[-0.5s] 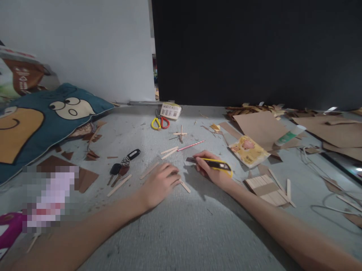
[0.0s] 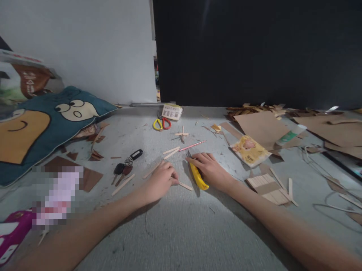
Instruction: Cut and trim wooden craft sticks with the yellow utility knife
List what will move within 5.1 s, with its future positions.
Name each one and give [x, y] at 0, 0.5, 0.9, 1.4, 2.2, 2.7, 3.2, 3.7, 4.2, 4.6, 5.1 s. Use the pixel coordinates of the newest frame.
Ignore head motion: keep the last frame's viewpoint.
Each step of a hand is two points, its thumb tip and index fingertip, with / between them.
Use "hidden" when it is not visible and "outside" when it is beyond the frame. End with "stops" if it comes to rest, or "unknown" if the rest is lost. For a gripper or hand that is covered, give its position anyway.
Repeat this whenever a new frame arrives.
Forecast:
wooden craft stick: [183, 184] [174, 170] [182, 160] [182, 156] [182, 158] [183, 159] [183, 156] [183, 157] [182, 159] [184, 170] [185, 172]
left hand: [179, 180]/[176, 182] [174, 172]/[174, 177] [184, 162]/[184, 168] [184, 161]/[185, 159] [183, 164]/[186, 161] [183, 166]/[185, 162] [184, 164]/[183, 161] [186, 166]/[184, 163] [183, 171]/[180, 172] [183, 179]/[185, 166] [186, 179]/[188, 165]
right hand: [199, 167]/[184, 159] [179, 168]/[173, 161] [181, 160]/[180, 153] [191, 153]/[190, 149] [186, 159]/[185, 159] [187, 158]/[186, 161] [185, 162]/[185, 164] [185, 164]/[184, 165] [181, 164]/[188, 174] [188, 166]/[189, 171] [203, 176]/[195, 175]

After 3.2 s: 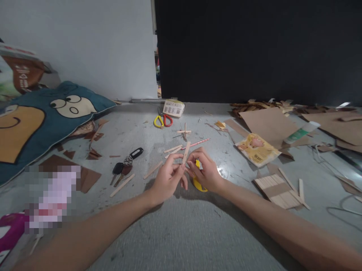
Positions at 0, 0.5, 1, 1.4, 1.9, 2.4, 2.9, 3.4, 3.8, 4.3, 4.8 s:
yellow utility knife: [197, 178] [197, 178] [197, 178] [197, 178] [203, 179] [224, 173] [216, 185] [213, 186] [213, 186] [210, 193] [211, 191]
wooden craft stick: [186, 155] [186, 156] [184, 158] [186, 169] [187, 171] stops
left hand: [188, 164]/[186, 161] [189, 166]/[186, 162] [186, 170]/[182, 172] [186, 179]/[188, 165] [188, 179]/[190, 165] [189, 181]/[188, 172] [190, 180]/[188, 167] stops
right hand: [188, 161]/[188, 164] [189, 163]/[187, 164] [183, 163]/[190, 174] [190, 166]/[192, 170] [207, 176]/[198, 175] [205, 169]/[208, 166] [197, 177]/[194, 175] [197, 178]/[192, 176] [197, 178]/[192, 176] [197, 182]/[191, 182] [196, 180]/[194, 179]

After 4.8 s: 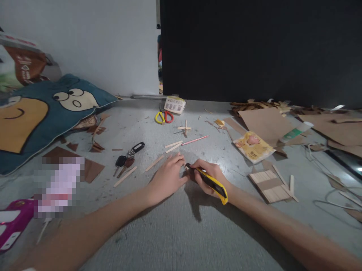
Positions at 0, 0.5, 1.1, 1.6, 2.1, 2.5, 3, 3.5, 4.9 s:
yellow utility knife: [209, 181] [211, 176] [213, 166] [214, 173] [211, 176] [212, 168] [213, 160] [215, 159] [203, 166]
left hand: [187, 174]/[189, 164] [188, 174]/[189, 163] [190, 175]/[189, 165] [189, 174]/[189, 163] [188, 174]/[189, 164] [188, 174]/[189, 165] [189, 175]/[189, 165] [186, 173]/[188, 164] [188, 174]/[184, 157]
right hand: [195, 174]/[192, 172] [192, 169]/[192, 170] [196, 164]/[195, 166] [195, 164]/[194, 165] [194, 168]/[192, 169] [193, 165]/[195, 168] [194, 160]/[196, 164] [195, 158]/[195, 161] [204, 160]/[187, 157]

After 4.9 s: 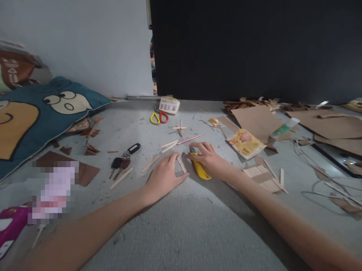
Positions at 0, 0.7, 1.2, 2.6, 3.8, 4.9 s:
yellow utility knife: [198, 165] [195, 175] [195, 175] [195, 175] [198, 154] [202, 152]
wooden craft stick: [182, 165] [180, 165] [180, 165] [182, 166] [180, 171] [181, 149]
left hand: [184, 174]/[180, 157] [184, 173]/[181, 159] [184, 174]/[177, 148] [186, 174]/[178, 153] [170, 168]/[170, 174] [183, 155]/[180, 160]
right hand: [199, 158]/[183, 156] [187, 163]/[184, 168] [185, 162]/[184, 167] [193, 153]/[194, 151] [197, 149]/[190, 150] [193, 151]/[194, 151]

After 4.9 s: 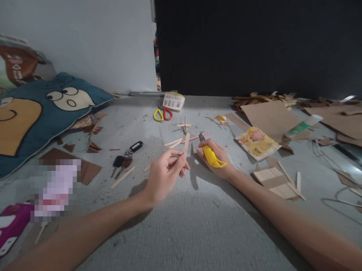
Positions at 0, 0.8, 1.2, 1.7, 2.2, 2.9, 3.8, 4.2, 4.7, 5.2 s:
yellow utility knife: [208, 152] [223, 153] [220, 158] [222, 157] [218, 152] [219, 158] [216, 165] [216, 171] [214, 161] [212, 156]
wooden craft stick: [186, 148] [188, 165] [188, 166] [189, 168] [181, 174] [183, 170] [186, 167] stops
left hand: [188, 155]/[184, 160] [182, 164]/[181, 168] [186, 176]/[182, 162] [196, 189]/[197, 169] [193, 198]/[191, 175] [184, 199]/[187, 179] [191, 189]/[195, 173] [192, 190]/[195, 173] [193, 189]/[194, 173] [194, 189]/[192, 175]
right hand: [198, 150]/[199, 150] [207, 146]/[202, 152] [201, 153]/[198, 161] [204, 150]/[199, 152] [200, 147]/[202, 148] [200, 151]/[195, 154] [198, 162]/[197, 167] [197, 166]/[194, 172] [195, 157]/[202, 166] [197, 151]/[201, 160]

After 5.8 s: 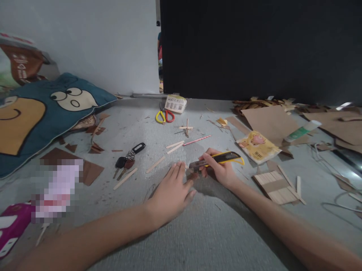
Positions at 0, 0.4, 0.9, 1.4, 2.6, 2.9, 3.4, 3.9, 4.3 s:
yellow utility knife: [218, 159] [227, 155] [226, 152] [223, 153] [206, 184] [201, 180] [202, 179] [208, 175] [211, 164]
wooden craft stick: [188, 170] [191, 177] [186, 178] [193, 158] [193, 162] [190, 165] [192, 160] stops
left hand: [194, 191]/[194, 177] [185, 175]/[191, 174] [180, 173]/[179, 174] [189, 162]/[188, 171] [191, 171]/[191, 172] [188, 170]/[190, 172] [192, 169]/[192, 170] stops
right hand: [203, 154]/[203, 163] [214, 146]/[209, 155] [213, 144]/[209, 152] [211, 143]/[206, 146] [194, 165]/[191, 168] [194, 165]/[191, 168] [193, 165]/[194, 170] [200, 158]/[199, 164] [200, 152]/[198, 155]

